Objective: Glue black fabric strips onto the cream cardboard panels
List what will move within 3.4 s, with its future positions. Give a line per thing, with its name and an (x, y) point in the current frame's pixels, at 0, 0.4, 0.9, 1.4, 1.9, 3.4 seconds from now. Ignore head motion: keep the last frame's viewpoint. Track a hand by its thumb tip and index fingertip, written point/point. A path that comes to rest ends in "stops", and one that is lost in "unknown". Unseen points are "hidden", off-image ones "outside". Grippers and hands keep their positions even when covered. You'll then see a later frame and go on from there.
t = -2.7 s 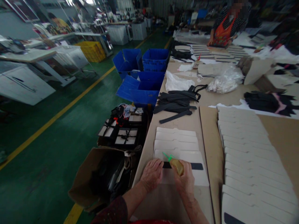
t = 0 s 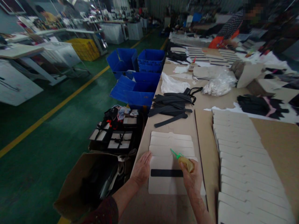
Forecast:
glue bottle with green nozzle: (185, 162) (173, 161) (164, 159) (194, 157) (204, 156) (169, 149)
left hand: (147, 163)/(153, 154) (148, 164)/(153, 155) (148, 163)/(153, 155) (149, 155)/(152, 146) (150, 152)/(154, 144) (151, 152)/(154, 145)
right hand: (183, 162)/(188, 160) (171, 161)/(176, 158) (161, 159)/(166, 156) (193, 156)/(198, 158) (202, 155)/(209, 156) (167, 147)/(171, 145)

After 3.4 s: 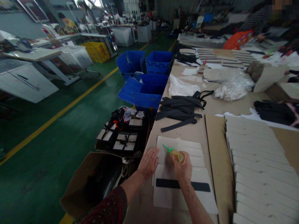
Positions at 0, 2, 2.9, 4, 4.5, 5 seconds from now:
glue bottle with green nozzle: (176, 156) hidden (176, 148) outside outside outside
left hand: (157, 159)/(161, 151) (158, 151)/(160, 141) (158, 151)/(159, 141) (167, 155)/(166, 146) outside outside

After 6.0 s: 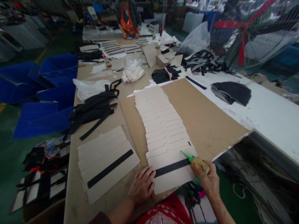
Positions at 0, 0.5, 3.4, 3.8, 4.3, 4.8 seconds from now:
glue bottle with green nozzle: (199, 164) (199, 165) (200, 153) (198, 153) (193, 154) (185, 156)
left hand: (151, 182)/(156, 173) (152, 184)/(156, 173) (150, 184)/(154, 172) (148, 179)/(151, 168) (148, 171)/(149, 160) (149, 171)/(149, 160)
right hand: (197, 164)/(202, 162) (198, 165)/(206, 164) (199, 153)/(204, 152) (197, 153)/(202, 152) (193, 154)/(198, 152) (184, 157)/(189, 154)

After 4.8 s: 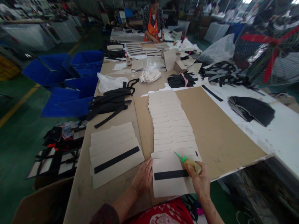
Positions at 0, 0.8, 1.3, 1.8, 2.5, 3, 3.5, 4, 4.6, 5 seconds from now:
glue bottle with green nozzle: (191, 165) (172, 166) (188, 164) (191, 160) (195, 156) (187, 156) (174, 158) (189, 154) (206, 149) (202, 149)
left hand: (152, 171)/(154, 161) (151, 172)/(154, 162) (148, 170)/(151, 160) (154, 159)/(156, 149) (154, 161)/(156, 150) (155, 161)/(156, 151) (155, 161)/(156, 151) (154, 161)/(154, 151) (155, 150)/(158, 142) (154, 151)/(157, 144)
right hand: (190, 165)/(195, 163) (171, 166)/(175, 163) (187, 162)/(190, 163) unknown

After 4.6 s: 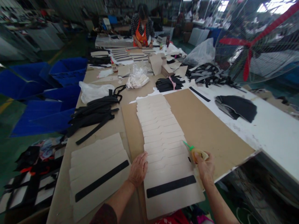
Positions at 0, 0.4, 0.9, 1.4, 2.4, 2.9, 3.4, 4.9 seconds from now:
glue bottle with green nozzle: (198, 155) (195, 155) (186, 156) (179, 157) (188, 152) (192, 150) (195, 149) (180, 150)
right hand: (196, 152)/(202, 153) (193, 153)/(198, 153) (184, 155)/(189, 154) (177, 155)/(181, 154) unknown

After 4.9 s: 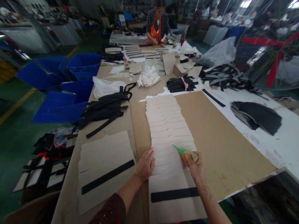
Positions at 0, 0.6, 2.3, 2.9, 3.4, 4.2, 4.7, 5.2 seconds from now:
glue bottle with green nozzle: (189, 157) (181, 157) (202, 149) (193, 150) (182, 150) (168, 151) (200, 142) hidden
left hand: (153, 160)/(156, 152) (154, 160)/(156, 152) (153, 150)/(155, 143) (153, 150)/(155, 143) (153, 151)/(155, 144) (153, 151)/(156, 144) (152, 148)/(153, 140) (151, 142)/(154, 137)
right hand: (187, 155)/(192, 154) (180, 156)/(184, 155) (200, 147)/(206, 149) (192, 147)/(197, 148) (181, 148)/(185, 147) (167, 149)/(172, 148) (197, 138)/(203, 141) unknown

